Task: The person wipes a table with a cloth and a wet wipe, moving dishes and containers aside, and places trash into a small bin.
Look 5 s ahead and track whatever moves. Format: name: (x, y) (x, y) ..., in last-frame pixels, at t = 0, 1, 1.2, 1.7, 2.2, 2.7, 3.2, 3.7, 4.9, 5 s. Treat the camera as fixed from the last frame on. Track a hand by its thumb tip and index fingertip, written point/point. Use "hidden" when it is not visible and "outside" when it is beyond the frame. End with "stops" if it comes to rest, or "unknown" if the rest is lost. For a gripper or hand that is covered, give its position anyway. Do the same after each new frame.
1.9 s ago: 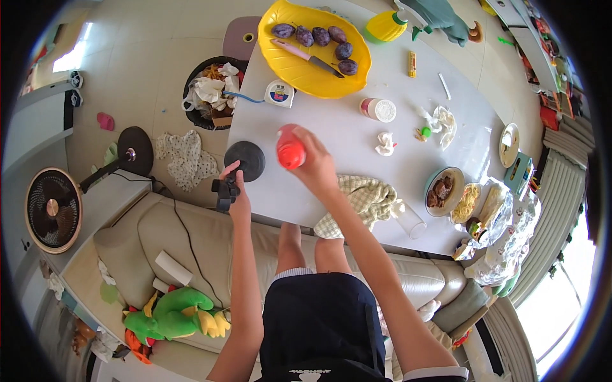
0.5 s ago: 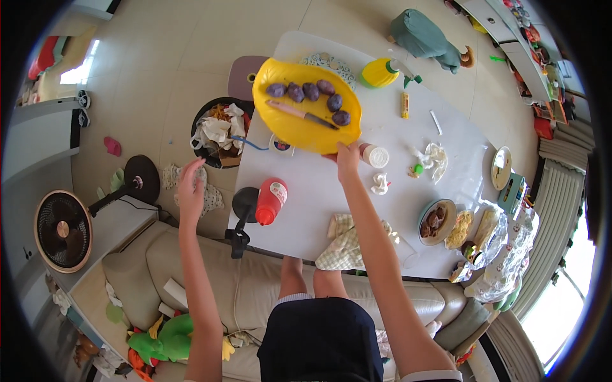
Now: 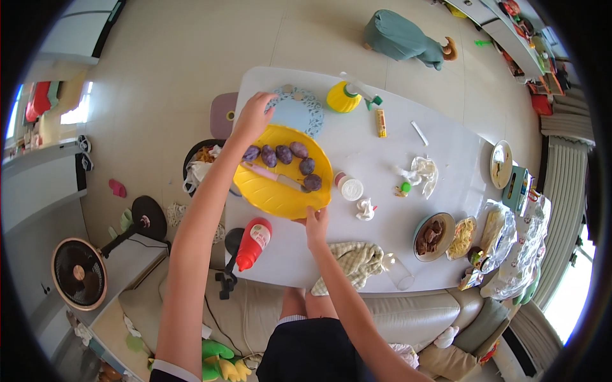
yellow leaf-shaped tray with plums and knife: (283, 172) (283, 168) (282, 168) (279, 168) (278, 131) (277, 116) stops
yellow spray bottle: (345, 96) (345, 96) (345, 96) (345, 96) (345, 96) (345, 96) (333, 101) (233, 174) (230, 170) (225, 170)
white jar with pink label: (348, 186) (348, 186) (348, 186) (348, 186) (348, 186) (348, 186) (346, 186) (281, 190) (249, 178) (249, 178)
small crumpled white wipe: (365, 209) (365, 209) (365, 209) (365, 209) (365, 209) (365, 209) (365, 209) (365, 209) (345, 200) (320, 197)
small grey coins: (297, 95) (297, 95) (295, 94) (290, 92) (271, 160) (273, 154) (274, 147) (276, 141) stops
left hand: (273, 108)/(277, 98) (288, 97)/(289, 91) (294, 108)/(296, 100) (292, 101)/(289, 91) (269, 167)/(271, 161) (296, 129)/(298, 109) (339, 111)/(326, 86) (234, 194)/(234, 166) (244, 180)/(227, 156) (236, 179)/(220, 157)
right hand: (309, 205)/(314, 195) (308, 203)/(313, 193) (307, 203)/(312, 194) (304, 202)/(309, 193) (298, 173)/(305, 164) (320, 198)/(329, 181) (344, 199)/(351, 179) (286, 202)/(295, 178) (348, 208)/(347, 198) (325, 204)/(321, 195)

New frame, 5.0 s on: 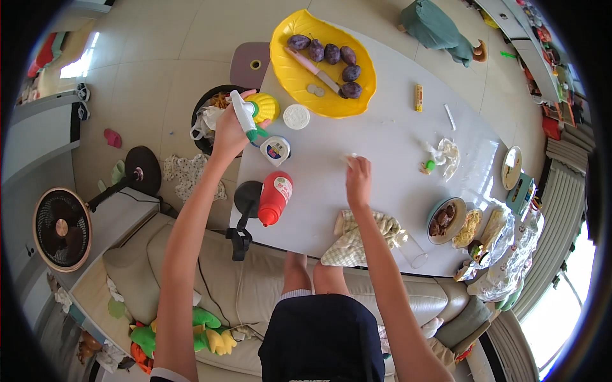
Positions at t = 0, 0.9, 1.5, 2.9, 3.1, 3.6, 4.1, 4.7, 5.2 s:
red squeeze bottle: (275, 198) (275, 198) (275, 198) (275, 198) (278, 199) (248, 180) stops
yellow spray bottle: (260, 110) (260, 106) (273, 107) stops
small crumpled white wipe: (351, 159) (274, 130) (336, 138) (352, 147) (332, 146) (343, 156) (407, 157) (403, 157) (400, 157)
white tape measure with blue strap: (275, 150) (280, 158) (293, 161) stops
left hand: (269, 122)/(255, 96) (268, 121)/(258, 90) (281, 160)/(279, 151) (251, 186)/(272, 166) (268, 228)/(285, 209) (236, 207)/(250, 191) (202, 219)/(201, 213) (290, 263)/(286, 261) (333, 220)/(335, 210)
right hand: (352, 169)/(349, 158) (285, 140)/(281, 135) (343, 153)/(340, 140) (350, 160)/(348, 147) (337, 161)/(335, 147) (345, 168)/(342, 155) (407, 166)/(407, 158) (307, 239)/(302, 230) (407, 124)/(420, 117)

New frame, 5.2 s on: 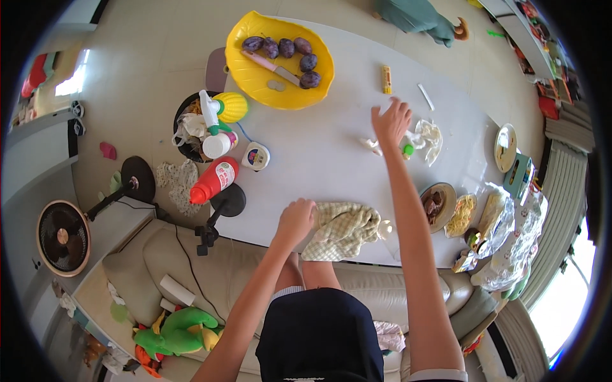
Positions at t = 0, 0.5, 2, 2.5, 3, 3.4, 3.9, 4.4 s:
small yellow tube: (386, 79) (360, 93) hidden (287, 92) stops
black trash bin: (194, 127) (194, 127) (194, 127) (194, 127) (200, 124) (173, 131) (129, 80) outside
left hand: (308, 214)/(310, 204) (308, 230)/(309, 223) (188, 239)/(188, 231) (180, 193)/(182, 191) (185, 115)/(194, 121) (151, 135)/(160, 139) (113, 91)/(128, 93) outside/(159, 5)
right hand: (379, 108)/(392, 99) (359, 110)/(369, 112) (205, 197)/(205, 198) (243, 165)/(244, 167) (253, 153)/(253, 152) (231, 156)/(232, 153) (184, 113)/(196, 98) (204, 42)/(216, 34)

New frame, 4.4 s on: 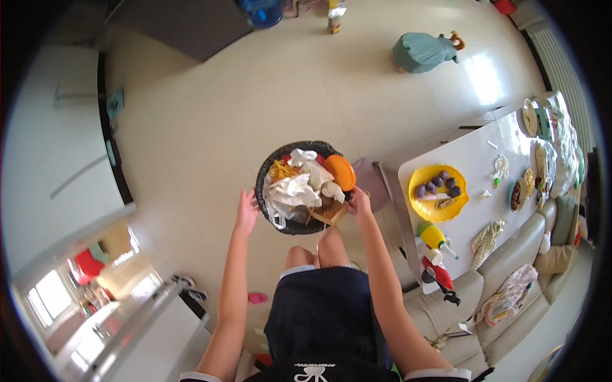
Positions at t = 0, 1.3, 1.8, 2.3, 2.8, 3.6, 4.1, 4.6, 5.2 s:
small crumpled white wipe: (487, 194) (487, 194) (487, 194) (487, 194) (487, 194) (477, 200) (486, 197) (487, 169) (475, 130)
black trash bin: (303, 187) (403, 110) (407, 118) (429, 109) stops
large crumpled white tissue: (501, 167) (501, 167) (501, 167) (501, 167) (501, 167) (501, 167) (501, 167) (501, 162) (500, 152)
green cap with scraps: (486, 182) (486, 182) (486, 182) (486, 182) (486, 182) (486, 182) (486, 182) (478, 166) (460, 121)
left hand: (243, 189)/(258, 187) (397, 74)/(386, 84) (418, 101)/(410, 101) (439, 111)/(437, 115) (470, 111)/(467, 108) (481, 109)/(473, 105) (479, 110)/(471, 106) (480, 112)/(473, 109) (483, 115)/(474, 112)
right hand: (352, 201)/(344, 186) (379, 146)/(382, 144) (365, 126)/(368, 134) (382, 91)/(375, 94) (465, 192)/(470, 202) (460, 202)/(459, 212) (469, 205)/(471, 206) (468, 173)/(472, 172) (454, 131)/(457, 130)

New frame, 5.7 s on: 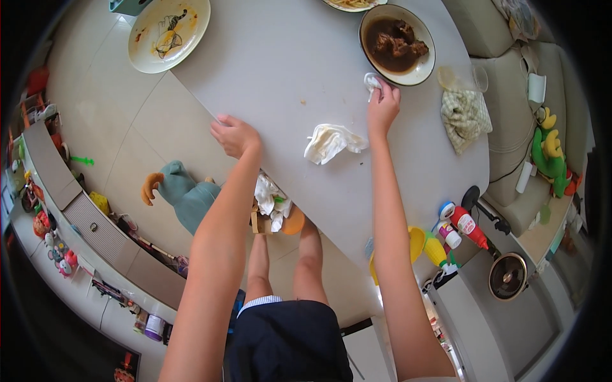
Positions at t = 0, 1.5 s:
small crumpled white wipe: (372, 84) (249, 83)
left hand: (221, 117)/(221, 125) (232, 127)/(232, 134)
right hand: (378, 89)/(377, 78) (275, 88)/(259, 81)

